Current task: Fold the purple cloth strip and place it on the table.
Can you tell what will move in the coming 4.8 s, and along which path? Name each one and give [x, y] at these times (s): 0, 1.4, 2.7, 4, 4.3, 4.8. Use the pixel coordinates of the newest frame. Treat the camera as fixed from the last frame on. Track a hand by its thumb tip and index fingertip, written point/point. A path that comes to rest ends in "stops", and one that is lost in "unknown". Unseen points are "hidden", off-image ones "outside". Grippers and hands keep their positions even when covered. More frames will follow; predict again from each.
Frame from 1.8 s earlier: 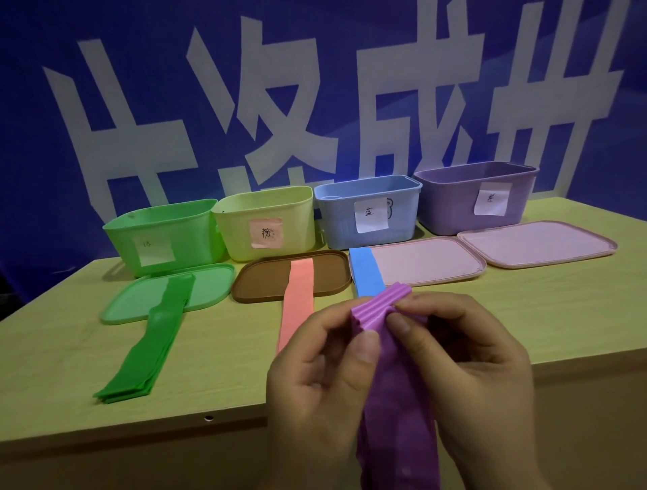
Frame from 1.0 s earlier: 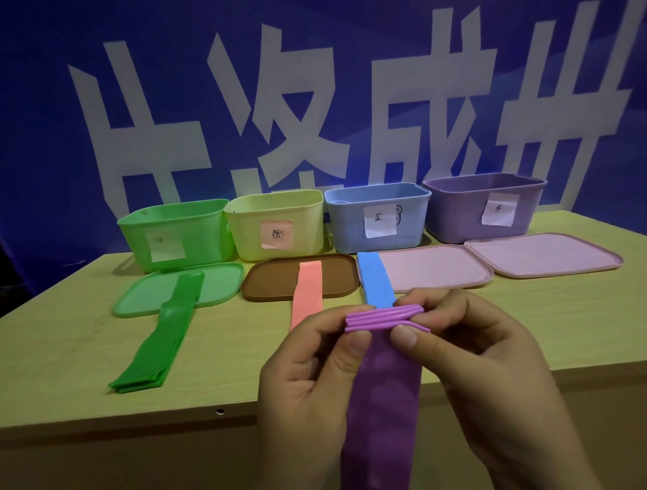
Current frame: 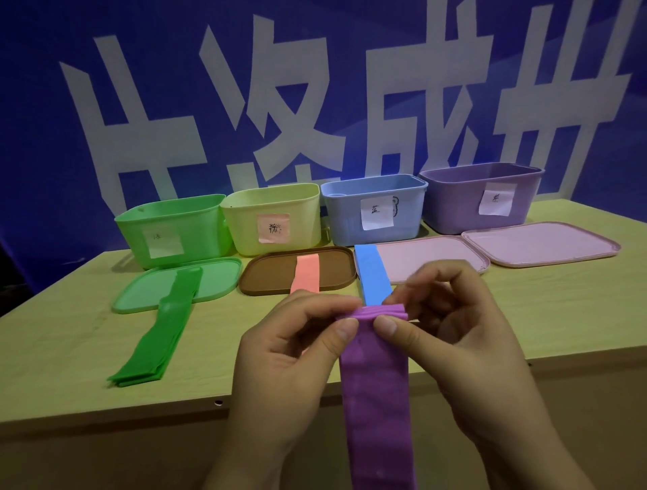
purple cloth strip: [377, 414] [368, 389] [311, 345] [283, 310] [323, 297] [530, 237]
left hand: [365, 325]/[364, 292] [331, 243]/[362, 240] [278, 204]/[303, 182] [215, 211]/[219, 183] [238, 216]/[240, 185] [442, 169]/[430, 141]
right hand: [370, 335]/[404, 302] [346, 366]/[340, 360] [308, 435]/[290, 427] [327, 401]/[325, 386] [371, 374]/[383, 315] [551, 319]/[579, 275]

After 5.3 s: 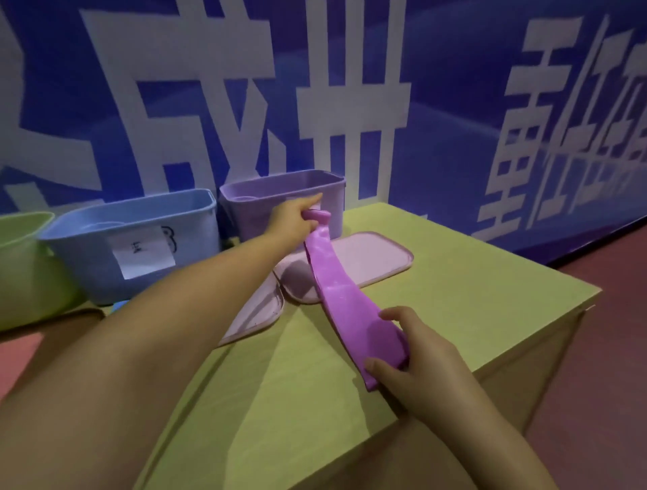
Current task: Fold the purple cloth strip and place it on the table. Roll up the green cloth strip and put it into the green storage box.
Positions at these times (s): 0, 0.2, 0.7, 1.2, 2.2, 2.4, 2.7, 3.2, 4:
purple cloth strip: [346, 301] [347, 312] [345, 308] [310, 313] stops
left hand: [314, 219]/[314, 191] [315, 239]/[312, 207] [306, 257]/[302, 243] [31, 442]/[59, 379] outside outside outside outside unknown
right hand: [364, 357]/[375, 309] [362, 359]/[370, 327] [355, 351]/[370, 324] [52, 458]/[80, 370] outside outside outside outside unknown

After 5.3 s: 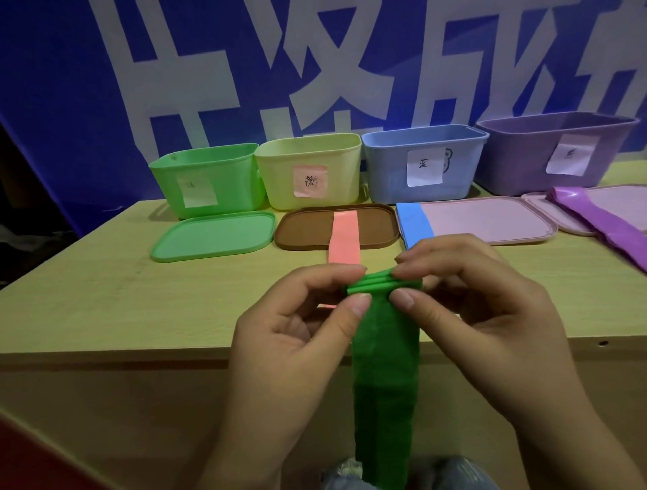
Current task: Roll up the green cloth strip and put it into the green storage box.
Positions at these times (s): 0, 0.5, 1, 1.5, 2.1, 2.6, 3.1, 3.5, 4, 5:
green cloth strip: [385, 379] [379, 381] [384, 395] [385, 391] [378, 395] [382, 395] [383, 393] [388, 389] [380, 401] [375, 405]
left hand: [368, 301]/[373, 265] [368, 308]/[370, 272] [373, 320]/[360, 264] [369, 343]/[363, 297] [350, 310]/[357, 284] [355, 314]/[355, 285] [351, 315]/[362, 288] [345, 326]/[366, 298] [351, 316]/[354, 297] [350, 320]/[353, 296]
right hand: [396, 293]/[391, 277] [398, 303]/[398, 301] [386, 307]/[379, 284] [386, 302]/[384, 274] [389, 307]/[376, 306] [389, 304]/[380, 290] [393, 302]/[384, 292] [393, 299]/[388, 291] [382, 314]/[377, 307] [383, 320]/[370, 297]

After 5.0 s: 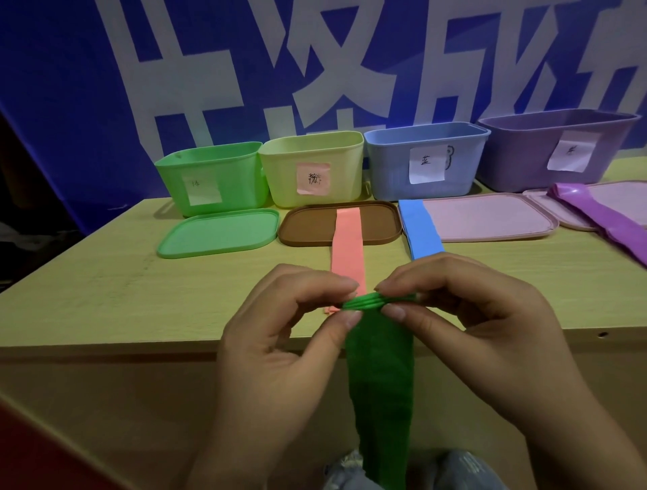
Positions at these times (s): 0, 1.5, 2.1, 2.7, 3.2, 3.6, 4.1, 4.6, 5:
green cloth strip: [382, 386] [393, 375] [401, 375] [376, 386] [379, 389] [381, 382] [374, 381] [363, 386] [361, 382]
left hand: [357, 307]/[361, 283] [391, 345]/[399, 278] [395, 325]/[406, 272] [373, 306]/[374, 261] [354, 314]/[375, 287] [355, 301]/[377, 285] [354, 313]/[385, 316] [353, 297]/[370, 314] [353, 304]/[389, 310]
right hand: [390, 307]/[377, 285] [386, 283]/[379, 268] [409, 282]/[402, 266] [403, 312]/[389, 284] [408, 319]/[398, 305] [404, 315]/[385, 293] [402, 309]/[382, 313] [399, 314]/[371, 302] [418, 274]/[350, 276]

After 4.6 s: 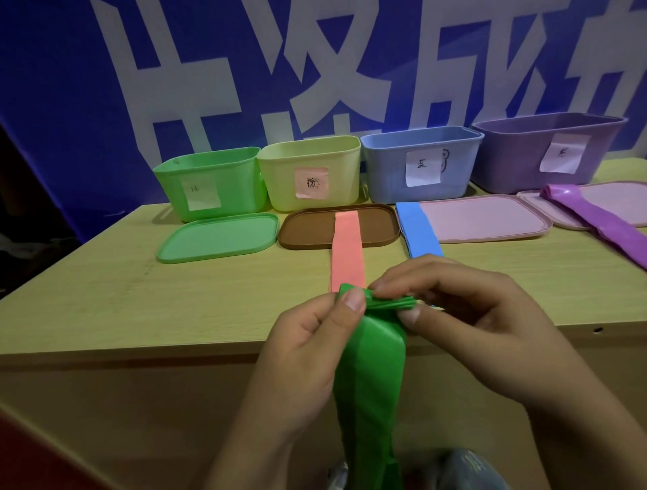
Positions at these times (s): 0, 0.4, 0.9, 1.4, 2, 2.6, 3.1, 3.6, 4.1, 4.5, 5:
green cloth strip: [370, 382] [368, 377] [378, 380] [375, 367] [369, 380] [362, 369] [371, 362] [366, 362] [362, 353] [354, 362] [364, 366]
left hand: [359, 295]/[373, 313] [358, 302]/[392, 308] [369, 310]/[396, 305] [380, 289]/[391, 305] [351, 312]/[376, 325] [355, 298]/[378, 290] [365, 297]/[375, 276] [372, 311]/[385, 297] [360, 300]/[374, 293] [370, 326]/[366, 290] [365, 340]/[381, 295]
right hand: [403, 311]/[376, 300] [420, 272]/[355, 275] [382, 309]/[367, 293] [387, 279]/[382, 267] [398, 321]/[371, 291] [378, 303]/[343, 271] [375, 288]/[358, 265] [389, 282]/[376, 260] [365, 301]/[349, 277] [362, 300]/[335, 271] [380, 295]/[342, 272]

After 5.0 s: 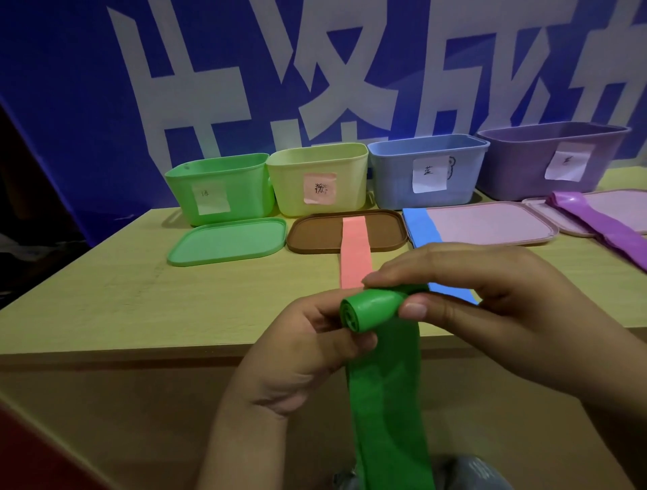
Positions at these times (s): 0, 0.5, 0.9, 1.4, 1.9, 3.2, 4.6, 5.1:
green cloth strip: [385, 364] [392, 324] [397, 343] [387, 349] [386, 339] [365, 331] [374, 324] [359, 320]
left hand: [386, 338]/[398, 296] [397, 309]/[415, 286] [401, 308]/[418, 299] [386, 293]/[405, 294] [406, 321]/[402, 293] [364, 308]/[377, 290] [379, 296]/[373, 309] [365, 285]/[377, 286]
right hand: [401, 295]/[364, 273] [391, 279]/[377, 246] [398, 282]/[389, 254] [388, 296]/[373, 270] [393, 301]/[368, 273] [378, 291]/[347, 260] [379, 278]/[366, 243] [377, 293]/[350, 255]

